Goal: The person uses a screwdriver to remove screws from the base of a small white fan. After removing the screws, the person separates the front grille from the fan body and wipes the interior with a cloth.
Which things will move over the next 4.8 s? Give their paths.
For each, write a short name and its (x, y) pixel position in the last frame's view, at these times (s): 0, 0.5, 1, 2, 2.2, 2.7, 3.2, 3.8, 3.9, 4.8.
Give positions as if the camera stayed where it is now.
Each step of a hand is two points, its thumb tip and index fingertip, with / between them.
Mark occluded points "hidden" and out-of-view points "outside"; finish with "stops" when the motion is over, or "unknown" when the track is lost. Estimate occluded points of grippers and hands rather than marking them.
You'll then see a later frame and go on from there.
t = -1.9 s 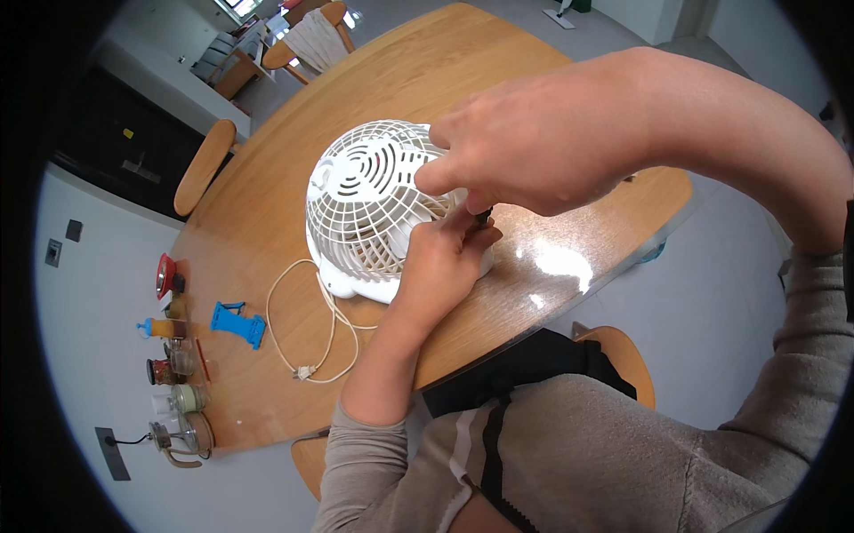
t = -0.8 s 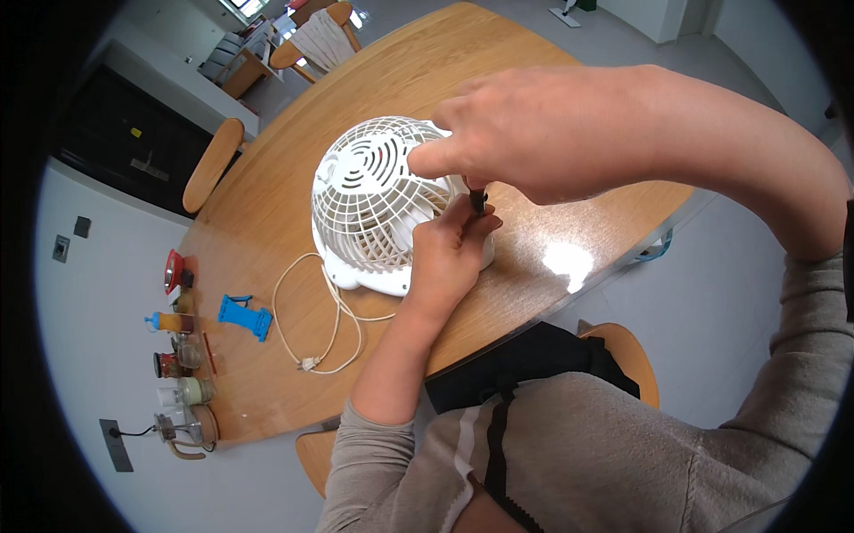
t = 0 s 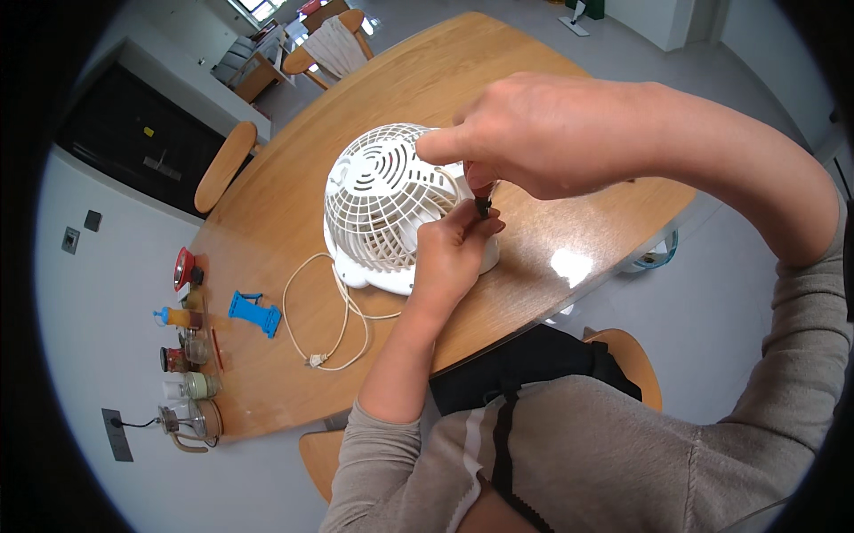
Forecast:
red and black screwdriver: (482, 203) (481, 200) (477, 200) (479, 197) (481, 201) (478, 204) (480, 200) (478, 206) (474, 178) (476, 179)
right hand: (491, 172)/(451, 160) (488, 156)/(453, 149) (496, 168)/(471, 167) (475, 161)/(465, 139) (472, 182)/(463, 164) (468, 205)/(456, 169) (489, 174)/(468, 142) (470, 206)/(461, 172) (467, 194)/(466, 165) (480, 190)/(473, 166)

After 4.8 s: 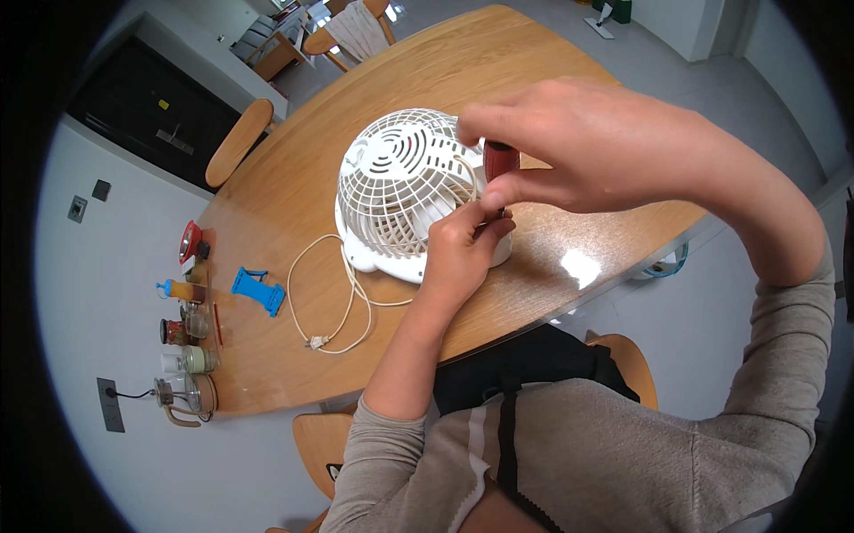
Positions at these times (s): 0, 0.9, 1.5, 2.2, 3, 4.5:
red and black screwdriver: (500, 168) (496, 172) (482, 166) (478, 182) (564, 265) (548, 246)
left hand: (506, 224)/(501, 217) (484, 226)/(478, 196) (484, 228)/(476, 194) (486, 225)/(477, 190) (477, 243)/(476, 213) (457, 251)/(453, 228)
right hand: (504, 180)/(499, 154) (496, 191)/(454, 139) (489, 158)/(471, 134) (485, 158)/(472, 148) (520, 240)/(513, 216) (512, 266)/(513, 230)

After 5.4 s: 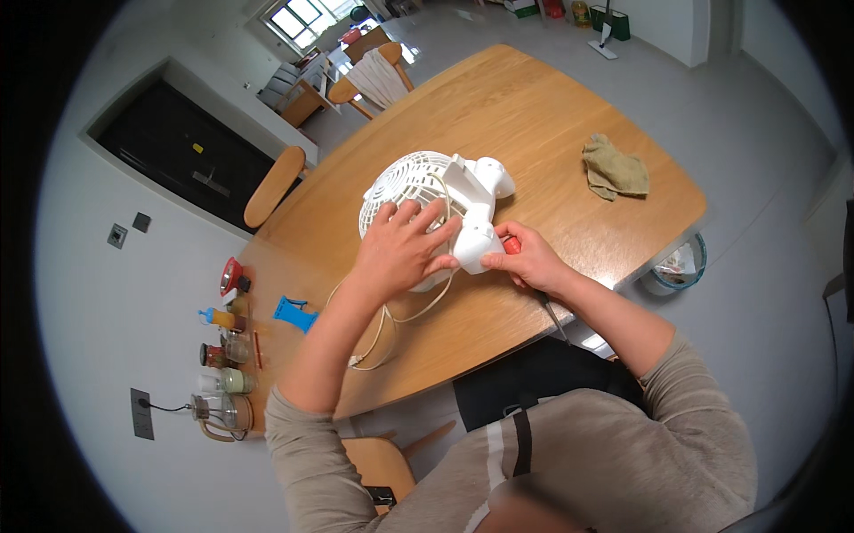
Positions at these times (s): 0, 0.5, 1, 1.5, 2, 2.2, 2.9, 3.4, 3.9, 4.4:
red and black screwdriver: (532, 282) (536, 293) (536, 296) (554, 279) (577, 223) (556, 211) (489, 245) (469, 248) (497, 238) (531, 238)
left hand: (453, 263)/(457, 220) (420, 250)/(452, 216) (419, 256)/(437, 214) (444, 243)/(458, 207) (485, 228)/(488, 202) (481, 265)/(480, 253) (498, 298)/(499, 289) stops
right hand: (480, 257)/(488, 243) (477, 254)/(487, 239) (478, 259)/(489, 240) (526, 226)/(536, 211) (596, 183)/(607, 159) (573, 179)/(590, 154) (498, 227)/(491, 217) (475, 222)/(475, 221) (505, 221)/(503, 219) (547, 232)/(560, 217)

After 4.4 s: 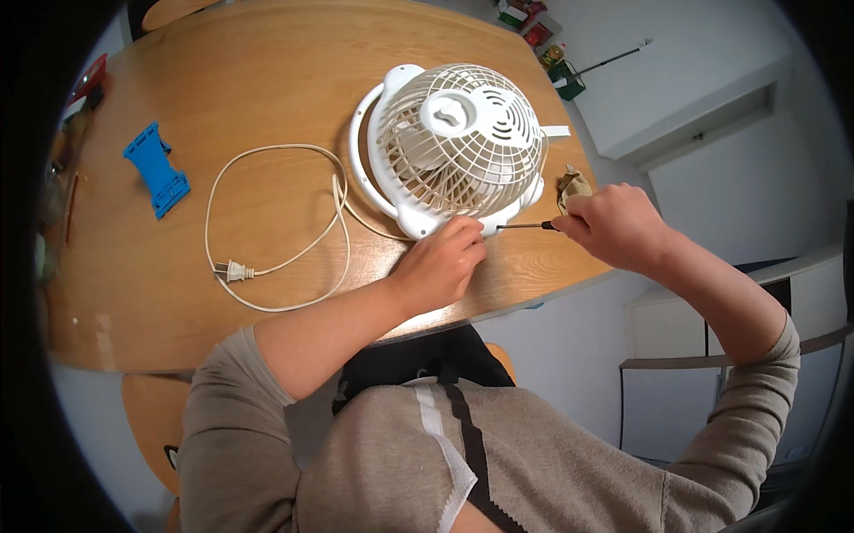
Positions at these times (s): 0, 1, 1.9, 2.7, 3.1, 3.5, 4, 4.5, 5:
red and black screwdriver: (548, 225) (548, 212) (548, 209) (581, 240) (565, 226) (554, 223) stops
left hand: (469, 262)/(477, 257) (466, 261)/(478, 256) (465, 263)/(478, 255) (474, 257)/(490, 241) (481, 238)/(493, 224) (479, 228)/(481, 228) (486, 222)/(487, 220) (331, 201)/(333, 196) (161, 194)/(160, 192)
right hand: (573, 231)/(591, 227) (570, 206)/(572, 194) (565, 199)/(567, 182) (614, 227)/(607, 233) (589, 235)/(577, 234) (577, 236)/(566, 235) stops

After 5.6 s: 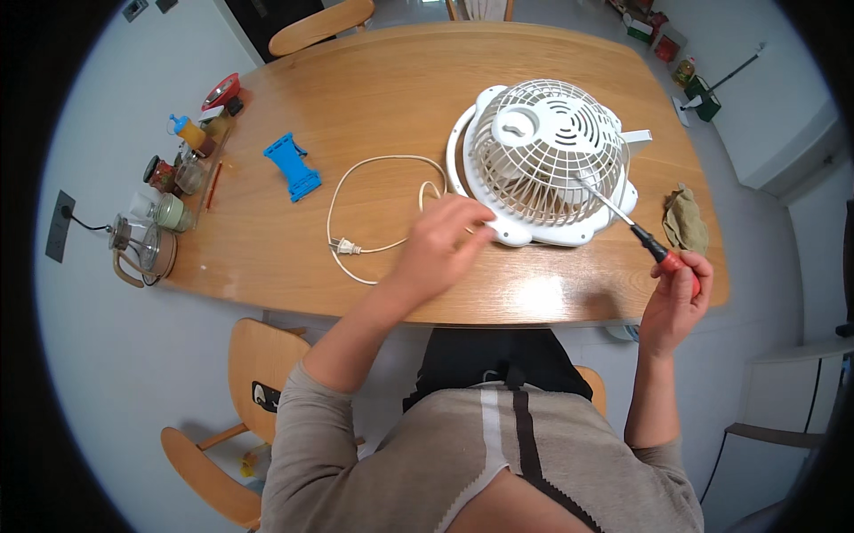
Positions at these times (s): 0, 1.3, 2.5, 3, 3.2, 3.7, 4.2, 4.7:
red and black screwdriver: (647, 241) (542, 226) hidden hidden hidden hidden hidden hidden
left hand: (479, 227)/(481, 213) (505, 242)/(510, 223) (504, 232)/(505, 224) (493, 226)/(492, 227) (492, 229)/(489, 231) (499, 228)/(497, 231) (487, 229)/(492, 225) (493, 218)/(493, 207)
right hand: (677, 267)/(679, 255) (567, 226)/(570, 212) (507, 230)/(525, 206) (520, 228)/(519, 204) (509, 229)/(510, 205) (510, 230)/(509, 191) (524, 222)/(523, 197) (530, 205)/(528, 182)

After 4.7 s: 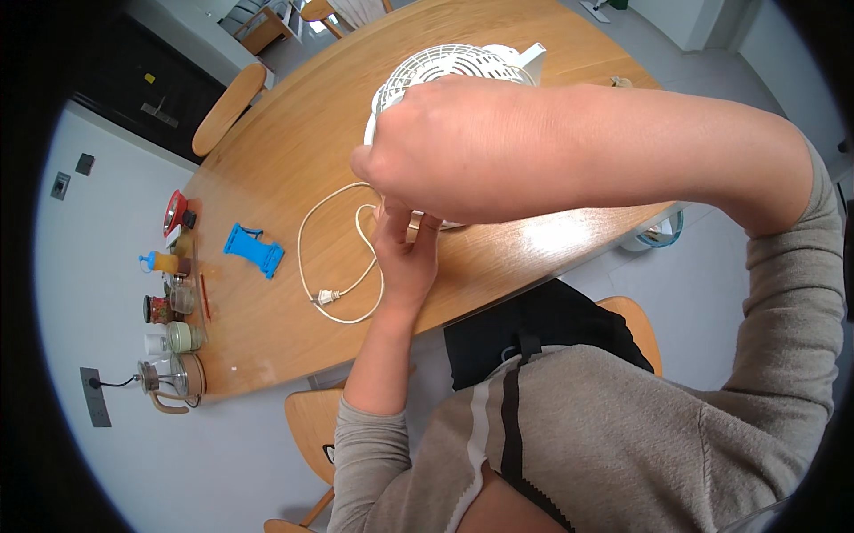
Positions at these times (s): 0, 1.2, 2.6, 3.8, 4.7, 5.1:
red and black screwdriver: hidden hidden hidden (408, 178) (465, 192) (528, 183)
left hand: (431, 209)/(425, 199) (430, 206)/(419, 183) (432, 212)/(432, 189) (438, 220)/(439, 207) (443, 225)/(437, 212) (449, 223)/(445, 217)
right hand: (429, 188)/(415, 168) (442, 201)/(408, 182) (436, 208)/(416, 184) (436, 225)/(422, 193) (482, 195)/(475, 172) (551, 161)/(548, 154)

